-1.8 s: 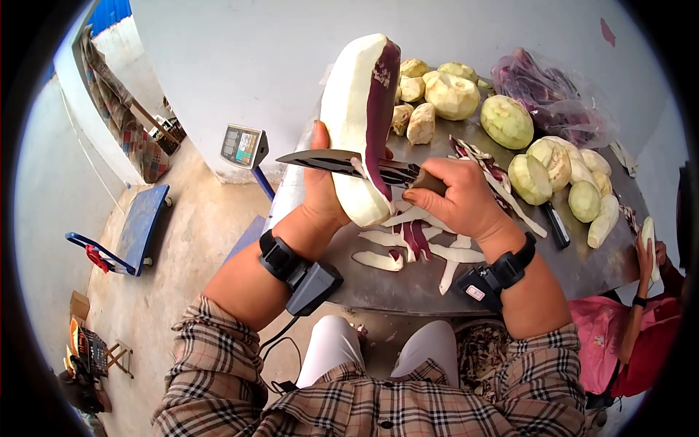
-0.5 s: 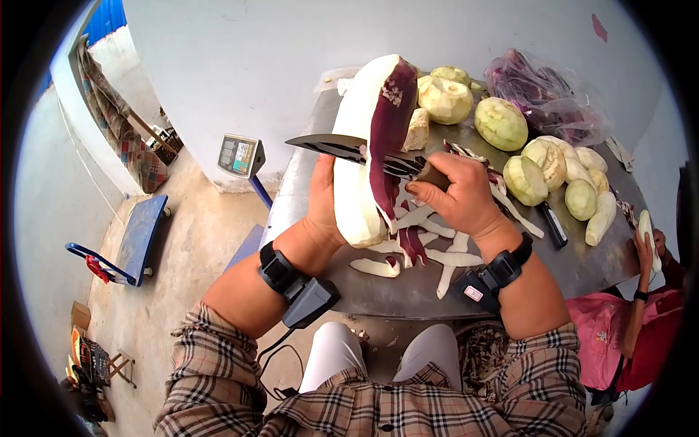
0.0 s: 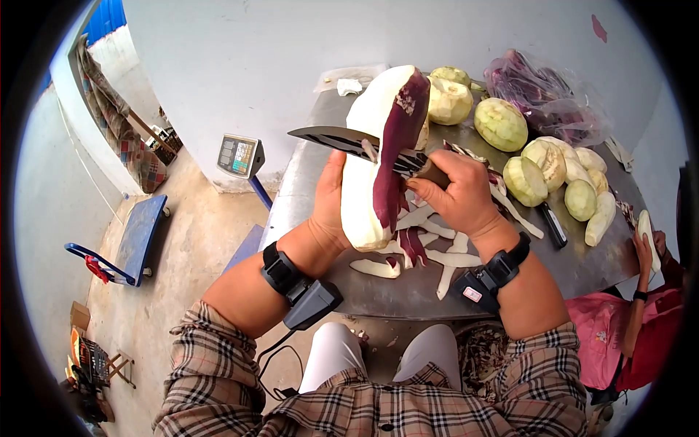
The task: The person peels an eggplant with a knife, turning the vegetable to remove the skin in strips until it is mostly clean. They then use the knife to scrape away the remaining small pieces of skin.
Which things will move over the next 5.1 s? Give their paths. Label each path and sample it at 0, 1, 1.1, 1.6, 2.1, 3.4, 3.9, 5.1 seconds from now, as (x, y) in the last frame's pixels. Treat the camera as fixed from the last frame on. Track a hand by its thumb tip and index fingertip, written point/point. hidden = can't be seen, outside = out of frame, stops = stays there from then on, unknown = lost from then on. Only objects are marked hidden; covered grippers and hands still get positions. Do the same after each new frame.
large partly peeled eggplant: (381, 156) (379, 153) (385, 158) (384, 158) (398, 168) (354, 141) (363, 146) (372, 150)
large knife with brown handle: (378, 150) (399, 126) (400, 121) (417, 109) (424, 102) (450, 101) (431, 106) (446, 101)
left hand: (328, 147)/(388, 151) (330, 138)/(393, 149) (338, 141)/(397, 148) (336, 140)/(396, 150) (349, 142)/(408, 163) (300, 132)/(372, 137) (325, 138)/(375, 138) (351, 163)/(378, 140)
right hand: (406, 183)/(437, 178) (422, 166)/(449, 168) (419, 164)/(449, 168) (437, 151)/(456, 157) (440, 145)/(461, 155) (460, 132)/(471, 152) (447, 146)/(462, 159) (457, 138)/(463, 157)

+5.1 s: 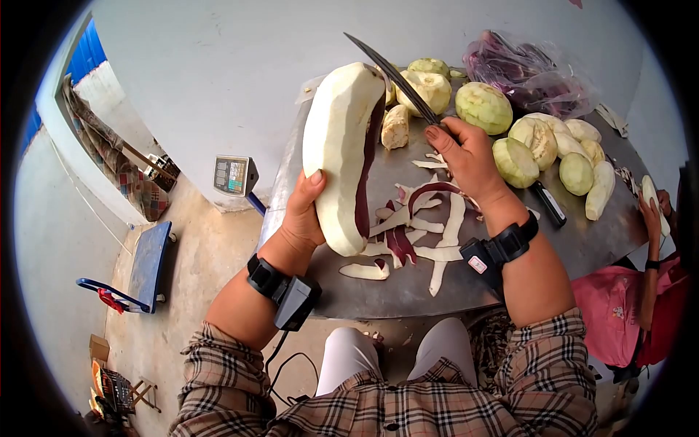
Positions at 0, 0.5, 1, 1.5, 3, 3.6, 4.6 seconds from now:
large partly peeled eggplant: (343, 156) (345, 158) (343, 158) (354, 163) (345, 162) (338, 162) (372, 183)
large knife with brown handle: (411, 94) (410, 93) (418, 86) (411, 110) (417, 109) (418, 118) (458, 102)
left hand: (319, 172)/(351, 144) (322, 173)/(351, 144) (315, 171)/(352, 145) (333, 176)/(360, 147) (311, 165)/(359, 146) (298, 163)/(358, 145) (333, 172)/(387, 169)
right hand: (426, 131)/(438, 149) (426, 131)/(439, 148) (434, 128)/(436, 149) (441, 125)/(420, 172) (442, 119)/(422, 169) (434, 120)/(419, 162) (428, 139)/(425, 135)

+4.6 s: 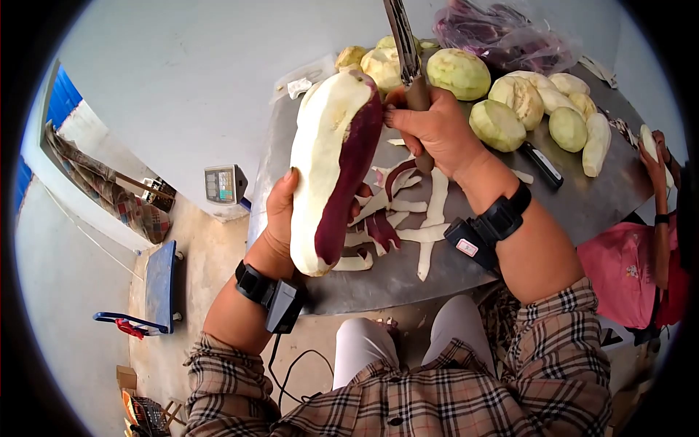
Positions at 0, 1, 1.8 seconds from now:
large partly peeled eggplant: (333, 172) (297, 155) (270, 145)
large knife with brown handle: (411, 68) (372, 84) (304, 198)
left hand: (288, 168)/(350, 154) (260, 152)/(311, 133) (236, 149)/(276, 128)
right hand: (384, 114)/(382, 110) (384, 136)/(390, 135) (338, 212)/(361, 192)

